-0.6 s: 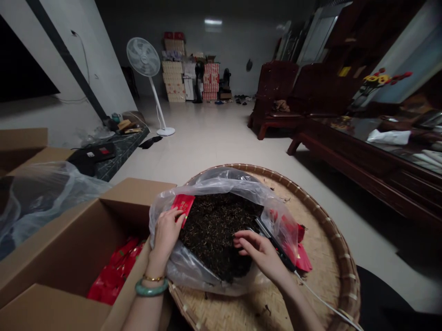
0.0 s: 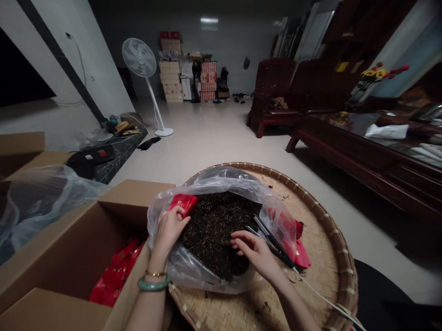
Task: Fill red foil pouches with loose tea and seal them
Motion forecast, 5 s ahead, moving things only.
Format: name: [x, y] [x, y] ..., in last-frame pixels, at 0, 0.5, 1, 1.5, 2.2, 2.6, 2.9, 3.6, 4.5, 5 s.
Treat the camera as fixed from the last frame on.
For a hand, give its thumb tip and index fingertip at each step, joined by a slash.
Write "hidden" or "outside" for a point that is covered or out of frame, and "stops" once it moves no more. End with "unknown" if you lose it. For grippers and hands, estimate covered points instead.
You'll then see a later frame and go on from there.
red foil tea pouch: [182, 206] [231, 246] [231, 252] [236, 242] [228, 242] [217, 236] [208, 232] stops
left hand: [188, 218]/[185, 216] [235, 248]/[236, 249] [232, 252]/[234, 255] [224, 239]/[226, 231] [223, 250]/[220, 228] [213, 239]/[216, 226] [209, 236]/[206, 222] stops
right hand: [235, 238]/[231, 236] [242, 239]/[238, 222] [239, 240]/[239, 244] [236, 245]/[229, 239] [237, 240]/[221, 241] [242, 230]/[230, 232] [226, 247]/[222, 223] [222, 251]/[218, 233] [222, 234]/[217, 229] [237, 214]/[231, 215]

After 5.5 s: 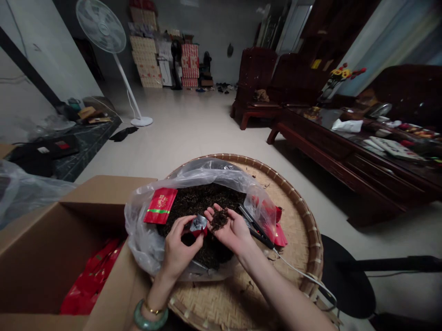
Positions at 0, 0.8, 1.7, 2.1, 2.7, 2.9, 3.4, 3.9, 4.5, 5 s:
red foil tea pouch: [198, 227] [205, 223] [201, 226] [202, 226] [201, 226] [201, 227] [202, 230] [203, 226] [209, 228] [204, 232]
handful of dark tea leaves: [220, 220] [215, 211] hidden hidden hidden hidden hidden hidden hidden hidden
left hand: [199, 232]/[196, 219] [207, 229]/[205, 214] [207, 231]/[203, 216] [207, 230]/[202, 217] [210, 231]/[203, 216] [207, 231]/[207, 219] [208, 229]/[212, 222] [207, 226]/[208, 220] [206, 229]/[206, 233] [207, 232]/[203, 235]
right hand: [224, 209]/[215, 205] [225, 196]/[214, 194] [211, 228]/[207, 209] [208, 226]/[204, 214] [210, 228]/[204, 221] [211, 233]/[206, 230] [210, 228]/[205, 230] [206, 233]/[211, 228] [218, 223]/[219, 230] [210, 233]/[210, 233]

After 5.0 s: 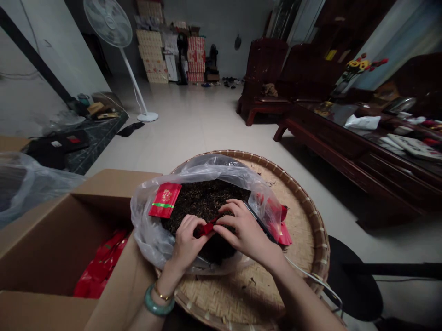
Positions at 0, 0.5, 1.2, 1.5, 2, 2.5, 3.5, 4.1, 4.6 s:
red foil tea pouch: [207, 228] [206, 229] [210, 225] [212, 223] [211, 230] [211, 227] [219, 232] [217, 225] [221, 224]
left hand: [210, 228]/[206, 230] [210, 230]/[203, 228] [212, 233]/[220, 221] [205, 231]/[214, 225] [205, 240]/[209, 240] [208, 242]/[212, 241] [208, 234]/[213, 234] [209, 233]/[213, 232] [213, 227]/[218, 226]
right hand: [214, 229]/[213, 229] [215, 234]/[214, 234] [221, 229]/[221, 229] [219, 232]/[224, 232] [219, 245]/[217, 236] [224, 231]/[217, 228] [223, 202]/[218, 202] [221, 203]/[216, 202] [228, 210]/[225, 206]

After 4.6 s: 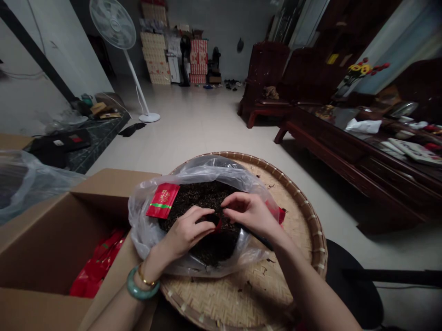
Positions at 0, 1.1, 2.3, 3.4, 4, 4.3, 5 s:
red foil tea pouch: [217, 225] [213, 224] [214, 235] [209, 237] [214, 240] [216, 242] [219, 243]
black handheld heat sealer: [262, 239] [262, 239] [262, 239] [251, 222] [246, 231] [240, 231] [242, 223]
left hand: [209, 229]/[214, 228] [208, 219]/[205, 208] [217, 220]/[218, 223] [222, 230]/[218, 228] [229, 238]/[225, 233] [230, 244]/[223, 241] [231, 245]/[224, 242]
right hand: [225, 212]/[221, 208] [219, 218]/[218, 208] [219, 219]/[223, 226] [241, 219]/[242, 206] [243, 243]/[237, 223] [238, 236]/[232, 227] [236, 229]/[233, 216]

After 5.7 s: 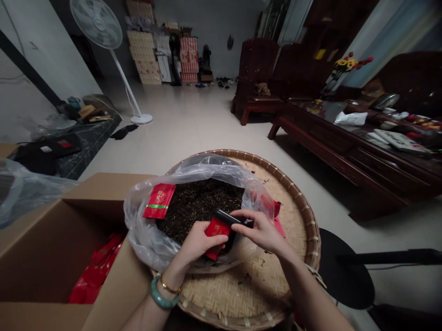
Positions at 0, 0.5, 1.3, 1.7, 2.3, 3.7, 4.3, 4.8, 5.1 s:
red foil tea pouch: [217, 238] [220, 238] [230, 224] [93, 232] hidden hidden hidden hidden hidden
red foil tea pouch: [160, 200] [160, 200] [160, 200] [160, 200] [163, 200] [217, 220] [210, 234] [212, 230] [220, 226]
black handheld heat sealer: [234, 221] hidden hidden hidden hidden [251, 222] stops
left hand: [230, 238]/[223, 237] [232, 241]/[225, 234] [202, 212]/[210, 209] [189, 209]/[192, 203] [162, 200]/[163, 199] [214, 236]/[218, 235] [213, 229]/[213, 223] [206, 229]/[206, 224] [208, 228]/[213, 222]
right hand: [232, 225]/[228, 217] [226, 220]/[227, 223] [240, 215]/[245, 223] [210, 217]/[204, 203] [229, 215]/[225, 214] [222, 216]/[219, 205] [221, 227]/[213, 211] [226, 225]/[222, 226] [217, 235]/[212, 228]

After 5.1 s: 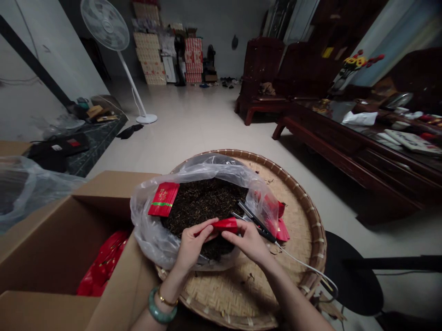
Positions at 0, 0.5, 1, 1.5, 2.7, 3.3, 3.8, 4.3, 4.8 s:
red foil tea pouch: [224, 225] [220, 234] [220, 226] [213, 220] [200, 215] [200, 216] [199, 214] [199, 217] [205, 220]
left hand: [212, 226]/[217, 221] [207, 220]/[216, 225] [214, 231]/[221, 215] [211, 227]/[215, 209] [200, 220]/[197, 207] [200, 221]/[198, 208] [200, 219]/[198, 207] [200, 220]/[198, 208] [205, 223]/[203, 210]
right hand: [221, 233]/[216, 227] [224, 232]/[213, 242] [222, 220]/[210, 224] [214, 224]/[206, 218] [218, 214]/[210, 198] [219, 208]/[212, 198] [220, 192]/[215, 187] [218, 196]/[218, 188] [228, 193]/[223, 190]

